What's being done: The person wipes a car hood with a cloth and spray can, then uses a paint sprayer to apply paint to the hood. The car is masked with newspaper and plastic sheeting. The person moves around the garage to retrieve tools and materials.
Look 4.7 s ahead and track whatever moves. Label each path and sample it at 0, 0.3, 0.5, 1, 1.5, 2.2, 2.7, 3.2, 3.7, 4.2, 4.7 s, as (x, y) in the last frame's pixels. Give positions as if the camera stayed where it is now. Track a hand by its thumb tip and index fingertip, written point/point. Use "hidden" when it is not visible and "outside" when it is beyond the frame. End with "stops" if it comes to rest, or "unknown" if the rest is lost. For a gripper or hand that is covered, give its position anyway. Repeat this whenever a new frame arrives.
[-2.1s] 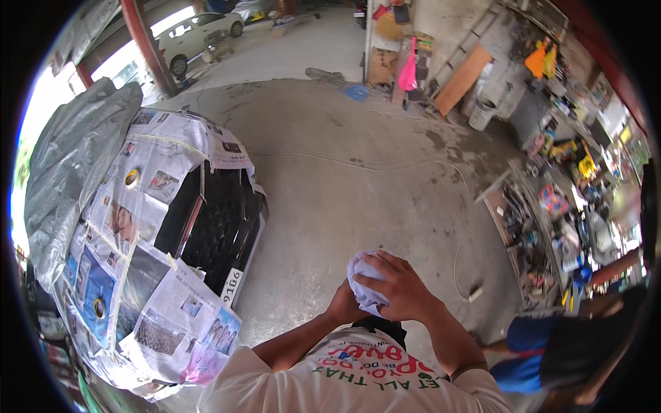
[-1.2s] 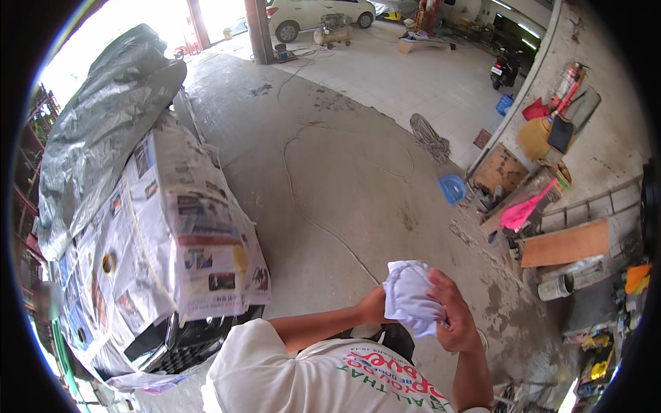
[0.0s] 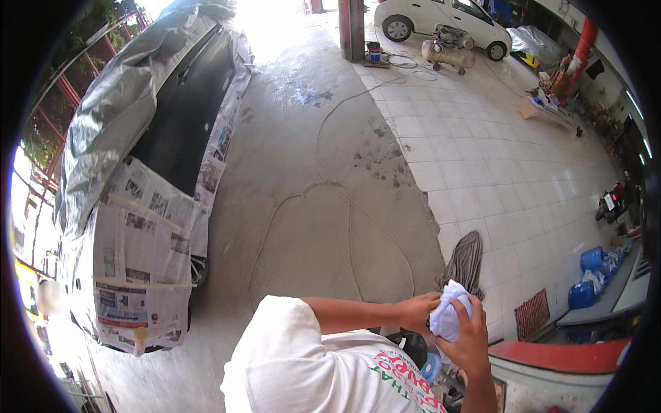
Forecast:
crumpled white cloth: (449, 312) (518, 248) (537, 218) (554, 209) (573, 190) (587, 175) (596, 165) (602, 158) (609, 162) (610, 166) (611, 159)
small white can: hidden hidden (525, 225) (547, 205) (568, 186) (584, 171) (594, 162) (600, 156) (607, 160) stops
left hand: (433, 335)/(451, 306) (504, 275)/(517, 255) (521, 237)/(528, 221) (509, 148)/(501, 144) (540, 142)/(537, 139) (548, 137)/(544, 135) (576, 140)/(573, 138) (571, 139)/(567, 137) (597, 137)/(595, 136) (587, 136)/(585, 136) (609, 135)/(608, 135)
right hand: (437, 340)/(453, 302) (515, 266)/(523, 240) (537, 230)/(539, 210) (550, 211)/(557, 207) (562, 209)/(566, 212) (586, 174)/(590, 177) (587, 177)/(590, 182) (602, 158)/(604, 159) (608, 161)/(610, 163) (609, 164)/(611, 167) (610, 158)/(612, 161)

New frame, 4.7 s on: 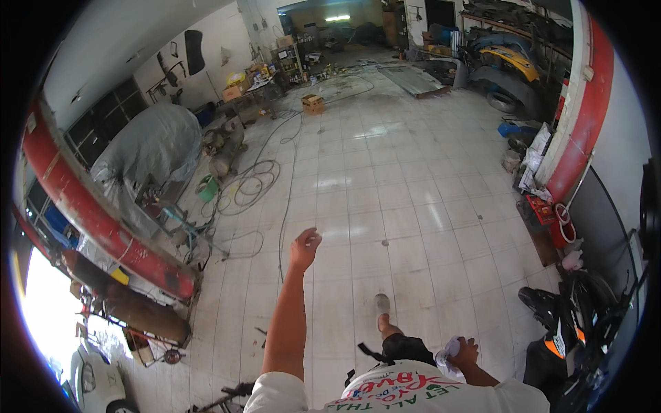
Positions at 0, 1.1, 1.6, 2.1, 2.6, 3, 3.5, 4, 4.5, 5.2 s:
crumpled white cloth: (450, 356) (337, 159) (304, 121) (283, 101) (273, 95) (251, 81) (255, 72) (254, 69) (249, 72) (249, 66)
small white can: (441, 359) hidden hidden (282, 108) (262, 93) (250, 85) (256, 75) (255, 72) (253, 73) (250, 69)
left hand: (309, 247)/(304, 240) (261, 128)/(260, 129) (250, 161)/(248, 167) (241, 122)/(240, 124) (240, 115)/(239, 116) (229, 115)/(229, 116) (226, 88)/(226, 89) (241, 85)/(241, 86) (247, 69)/(246, 69) (213, 83)/(211, 84)
right hand: (444, 357)/(455, 337) (331, 157)/(337, 149) (302, 119)/(305, 114) (280, 100)/(284, 96) (271, 93)/(272, 91) (251, 81)/(250, 78) (254, 72)/(254, 70) (254, 69)/(253, 67) (251, 72)/(248, 70) (248, 65)/(248, 62)

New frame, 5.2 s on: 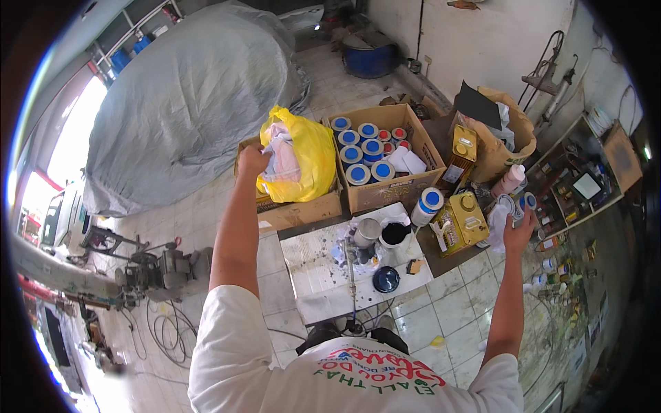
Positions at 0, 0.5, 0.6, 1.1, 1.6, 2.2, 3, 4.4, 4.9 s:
round white rag: hidden hidden hidden (282, 157) (281, 157) (275, 154) (297, 79) (351, 275) (322, 273)
left hand: (267, 153)/(263, 149) (277, 150)/(274, 150) (275, 153)/(271, 153) (274, 163)/(265, 167) (274, 163)/(265, 165) (272, 161)/(274, 154) (285, 186)/(283, 176) (312, 291)/(310, 280) (307, 272)/(302, 267)
right hand: (508, 215)/(524, 203) (302, 205)/(298, 196) (279, 191)/(275, 180) (276, 191)/(275, 173) (286, 187)/(283, 174) (276, 158)/(283, 158) (310, 108)/(319, 102) (353, 256)/(335, 257) (336, 274)/(333, 271)

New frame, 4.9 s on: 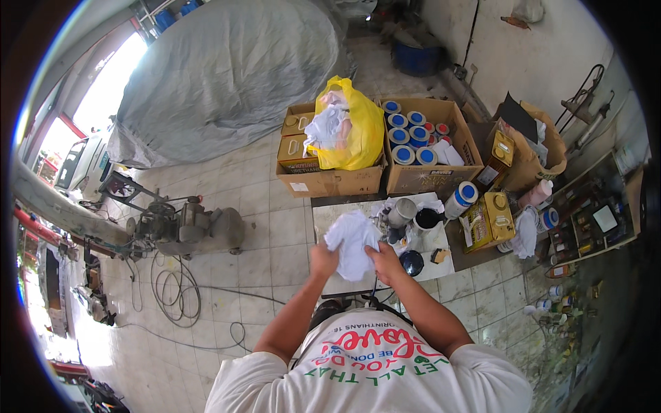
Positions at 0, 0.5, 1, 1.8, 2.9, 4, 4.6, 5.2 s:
round white rag: (352, 244) (294, 145) (285, 150) (285, 150) (285, 150) (285, 150) hidden hidden
round white rag: hidden hidden hidden (339, 204) (266, 353) (142, 387) (113, 385) (126, 398)
metal paint spray gun: (396, 219) (396, 219) (396, 219) (396, 219) (351, 248) (155, 385) (118, 382) (100, 379)
left hand: (339, 239)/(334, 234) (296, 156)/(270, 144) (338, 102)/(334, 97) (316, 189)/(320, 187) (245, 347)/(259, 331) (137, 387)/(137, 382) (113, 375)/(113, 374) (122, 398)/(120, 394)
right hand: (367, 246)/(363, 244) (386, 247)/(383, 247) (373, 241)/(372, 240) (342, 203)/(339, 200) (349, 267)/(350, 250) (173, 382)/(167, 379) (140, 377)/(138, 378) (109, 381)/(108, 377)

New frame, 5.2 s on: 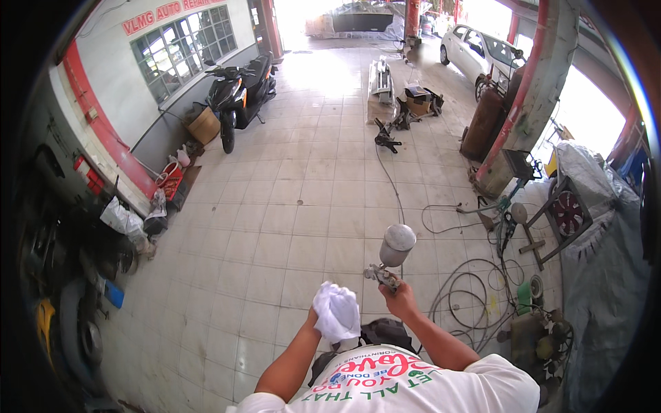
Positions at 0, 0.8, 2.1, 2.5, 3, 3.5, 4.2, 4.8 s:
round white rag: (337, 311) (329, 155) (318, 68) (321, 58) (321, 48) (318, 43) (325, 32) (333, 28)
metal paint spray gun: (388, 264) (338, 110) (323, 46) (323, 36) (326, 34) (323, 30) (329, 25) (334, 18)
long air hose: hidden hidden (327, 60) (325, 54) (323, 49) (321, 43) (326, 33) hidden
left hand: (324, 280)/(338, 286) (331, 148)/(334, 148) (316, 65)/(322, 65) (322, 54)/(327, 54) (322, 46)/(325, 46) (317, 41)/(321, 41) (327, 31)/(328, 31) (333, 26)/(333, 28)
right hand: (383, 286)/(386, 273) (333, 122)/(336, 117) (319, 51)/(322, 51) (320, 41)/(323, 39) (323, 38)/(326, 38) (320, 33)/(322, 33) (325, 28)/(329, 28) (331, 22)/(332, 21)

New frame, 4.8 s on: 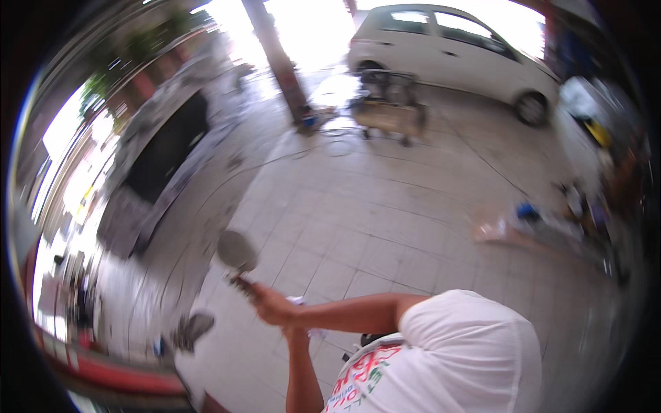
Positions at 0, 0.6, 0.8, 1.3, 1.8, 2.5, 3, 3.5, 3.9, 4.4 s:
round white rag: (301, 309) (201, 217) (195, 216) (193, 202) (201, 179) (208, 168) (191, 151) (187, 147) (196, 142) (205, 128)
metal paint spray gun: (239, 271) (170, 180) (162, 180) (166, 161) (179, 137) (182, 129) (185, 125) (186, 127) (196, 122) (211, 114)
long air hose: hidden hidden hidden (184, 206) (194, 183) (206, 174) hidden hidden hidden hidden
left hand: (296, 307)/(286, 301) (224, 234)/(227, 229) (188, 212)/(187, 211) (182, 205)/(180, 202) (192, 183)/(191, 181) (207, 172)/(207, 171) (194, 151)/(194, 149) (191, 145)/(193, 143) (203, 138)/(201, 135) (203, 127)/(207, 128)
right hand: (255, 301)/(246, 289) (174, 204)/(169, 186) (166, 196)/(162, 182) (164, 170)/(164, 162) (176, 145)/(177, 138) (180, 136)/(181, 129) (182, 132)/(184, 126) (182, 133)/(185, 127) (192, 127)/(195, 122) (208, 118)/(209, 115)

